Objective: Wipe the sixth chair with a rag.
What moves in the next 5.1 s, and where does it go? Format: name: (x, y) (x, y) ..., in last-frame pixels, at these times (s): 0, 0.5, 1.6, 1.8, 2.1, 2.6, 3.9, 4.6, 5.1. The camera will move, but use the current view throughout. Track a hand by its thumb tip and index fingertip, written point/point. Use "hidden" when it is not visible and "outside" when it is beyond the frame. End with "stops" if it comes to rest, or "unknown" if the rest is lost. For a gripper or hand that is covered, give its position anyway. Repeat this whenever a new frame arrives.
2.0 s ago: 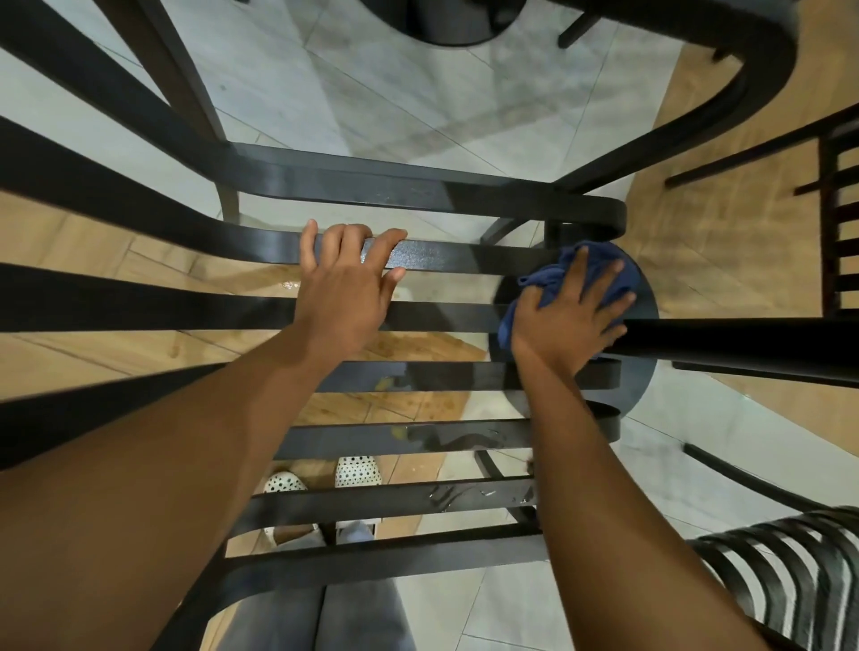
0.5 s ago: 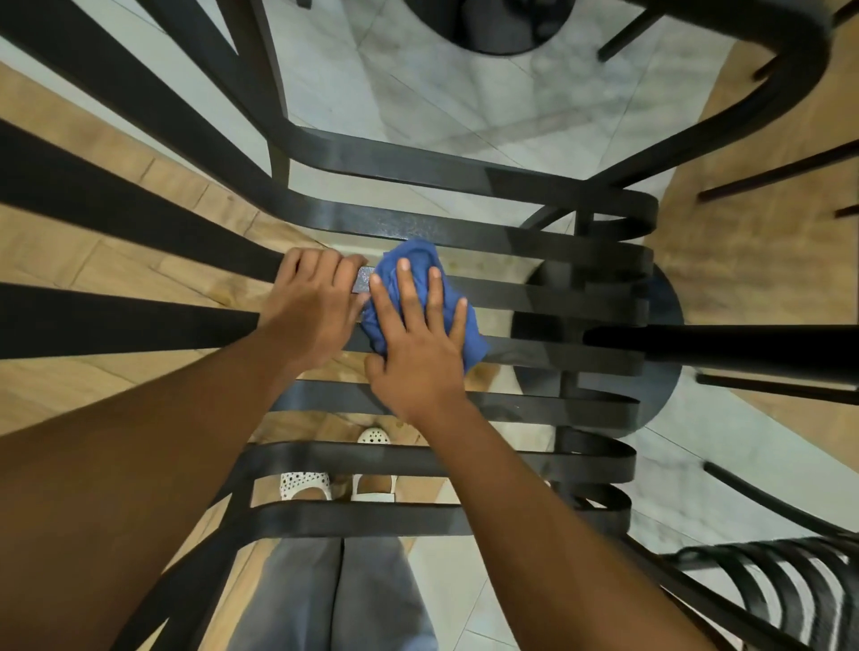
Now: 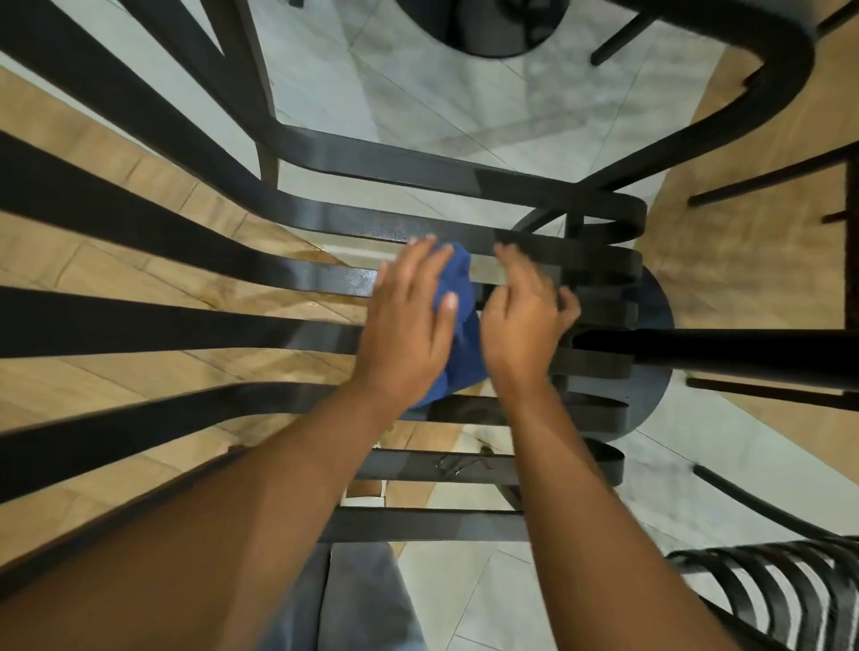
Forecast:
blue rag: (446, 322) (345, 310) (386, 387) (404, 385) (317, 378) (359, 373) (479, 360) (449, 414) (508, 423)
left hand: (453, 290)/(442, 244) (379, 344)/(369, 305) (425, 417)/(430, 356) (431, 421)/(449, 363) (388, 403)/(363, 329) (316, 378)/(325, 339) (410, 360)/(415, 312) (379, 391)/(383, 351) (450, 445)/(431, 375)
right hand: (505, 286)/(501, 239) (502, 246)/(514, 235) (507, 242)/(515, 231) (507, 242)/(515, 228) (504, 243)/(514, 215) (296, 428)/(319, 351) (455, 353)/(469, 292) (411, 467)/(428, 384) (471, 476)/(495, 391)

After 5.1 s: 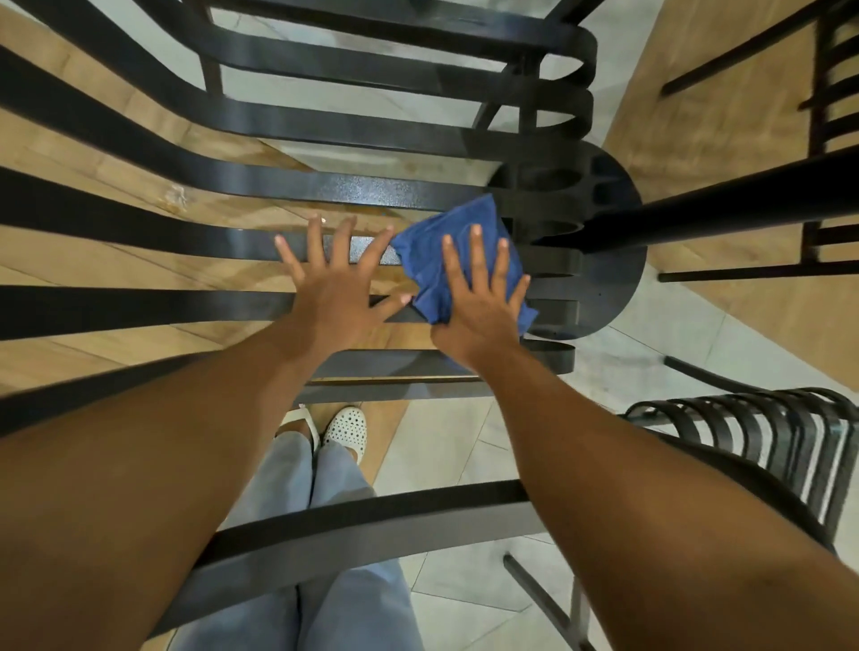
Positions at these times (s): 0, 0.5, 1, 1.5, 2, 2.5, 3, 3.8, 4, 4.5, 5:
blue rag: (463, 266) (509, 315) (293, 331) (426, 325) (380, 278) (540, 270) (345, 295) (467, 315) (388, 302) (302, 325) (328, 308)
left hand: (407, 288)/(385, 225) (391, 276)/(382, 220) (266, 211)/(284, 199) (304, 248)/(302, 210) (330, 232)/(309, 166) (333, 220)/(308, 164) (315, 215)/(315, 157) (314, 285)/(300, 244) (329, 265)/(329, 267) (298, 233)/(325, 288) (314, 266)/(334, 255)
right hand: (432, 323)/(448, 233) (486, 381)/(497, 289) (288, 379)/(223, 332) (413, 375)/(375, 332) (359, 293)/(351, 238) (515, 247)/(555, 224) (308, 340)/(292, 304) (458, 371)/(421, 320) (380, 345)/(360, 313) (312, 298)/(325, 264) (349, 249)/(350, 274)

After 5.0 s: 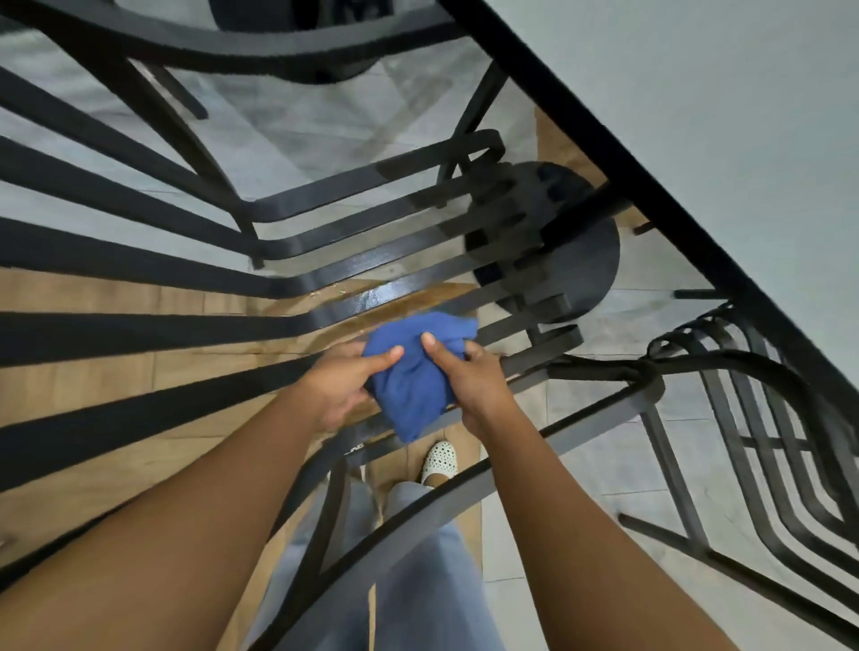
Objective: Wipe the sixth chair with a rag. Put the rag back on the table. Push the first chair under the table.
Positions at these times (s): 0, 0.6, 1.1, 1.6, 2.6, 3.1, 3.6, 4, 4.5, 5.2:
blue rag: (416, 369) (462, 373) (646, 306) (829, 236) (855, 230) outside stops
dark gray slatted armchair: (342, 306) (342, 306) (342, 306) (342, 306) (342, 306) (342, 306) (342, 306) (342, 306) (342, 306) (276, 273)
left hand: (405, 351)/(408, 340) (440, 342)/(456, 328) (573, 297)/(572, 224) (751, 251)/(774, 164) (790, 236)/(800, 160) (657, 269)/(685, 202) (429, 272)/(388, 271) (237, 301)/(216, 299) (77, 360)/(161, 301) outside
right hand: (419, 336)/(420, 346) (465, 363)/(480, 365) (661, 290)/(712, 251) outside outside (747, 296)/(794, 235) (508, 304)/(497, 350) (270, 336)/(284, 374) (53, 353)/(221, 294) outside/(12, 368)

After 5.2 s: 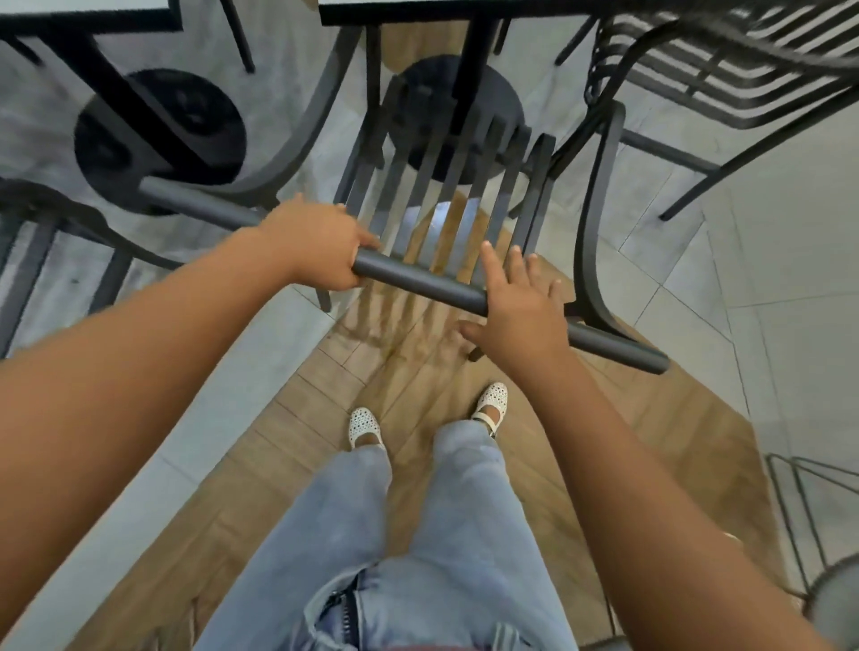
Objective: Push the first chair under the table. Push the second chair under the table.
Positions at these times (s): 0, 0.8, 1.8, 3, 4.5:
dark gray slatted armchair: (419, 235) (465, 244) (561, 199) (572, 149) outside
left hand: (366, 276)/(381, 250) (470, 311)/(455, 306) (721, 239)/(626, 250) (709, 161)/(619, 166) outside
right hand: (461, 317)/(488, 237) (578, 323)/(575, 286) (781, 216)/(752, 199) (773, 121)/(773, 151) outside

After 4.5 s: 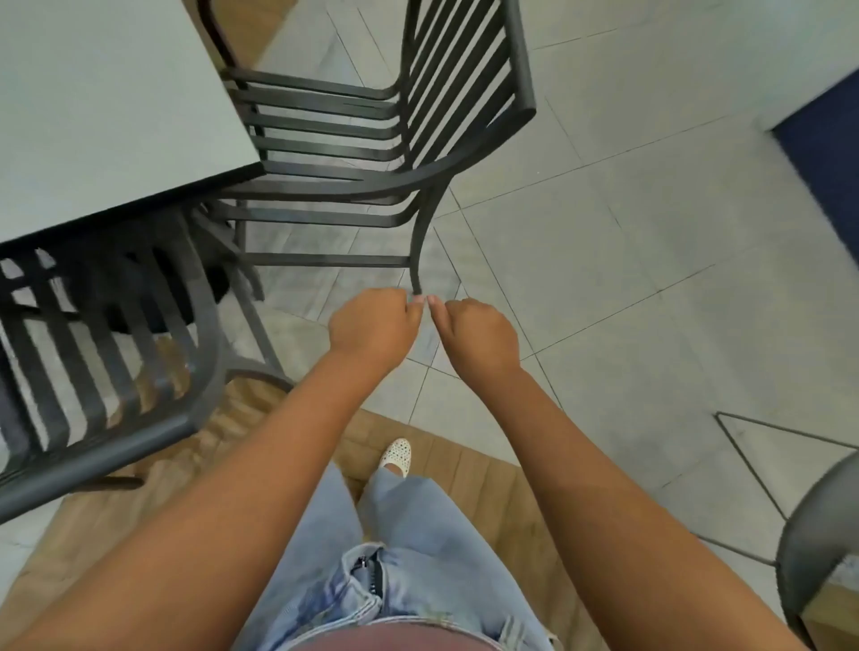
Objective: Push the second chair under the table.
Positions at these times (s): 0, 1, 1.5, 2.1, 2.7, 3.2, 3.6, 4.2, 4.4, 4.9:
dark gray slatted armchair: (369, 134) (369, 134) (369, 134) (369, 134) (378, 132) (370, 135) (371, 126) (372, 116) (363, 106) (337, 89)
left hand: (420, 285)/(399, 315) (540, 236)/(483, 222) (595, 73)/(570, 71) outside (501, 27)/(460, 39) (499, 55)/(479, 63) (497, 47)/(494, 58) (505, 9)/(498, 20) outside outside
right hand: (435, 292)/(451, 327) (532, 229)/(538, 202) (562, 106)/(553, 77) outside outside outside outside outside outside outside

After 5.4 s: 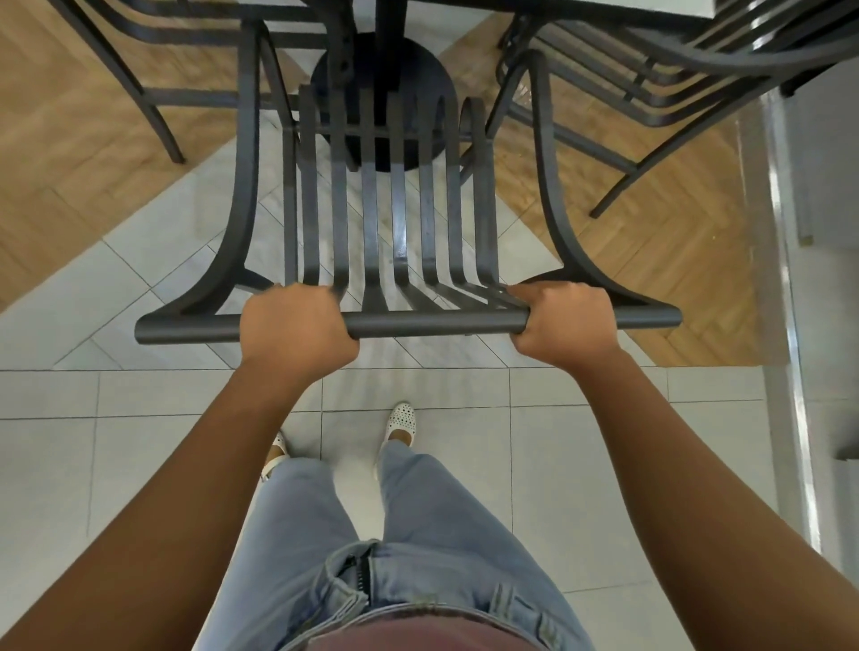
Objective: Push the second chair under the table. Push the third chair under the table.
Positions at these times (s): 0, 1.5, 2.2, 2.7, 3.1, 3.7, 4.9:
dark gray slatted armchair: (399, 242) (395, 234) (359, 227) stops
left hand: (342, 324)/(334, 314) (378, 346)/(354, 292) (626, 329)/(672, 251) (775, 298)/(756, 266) (848, 209)/(830, 205) outside outside
right hand: (516, 317)/(520, 306) (527, 302)/(535, 268) (642, 337)/(696, 276) (760, 319)/(764, 289) (814, 246)/(800, 233) outside outside

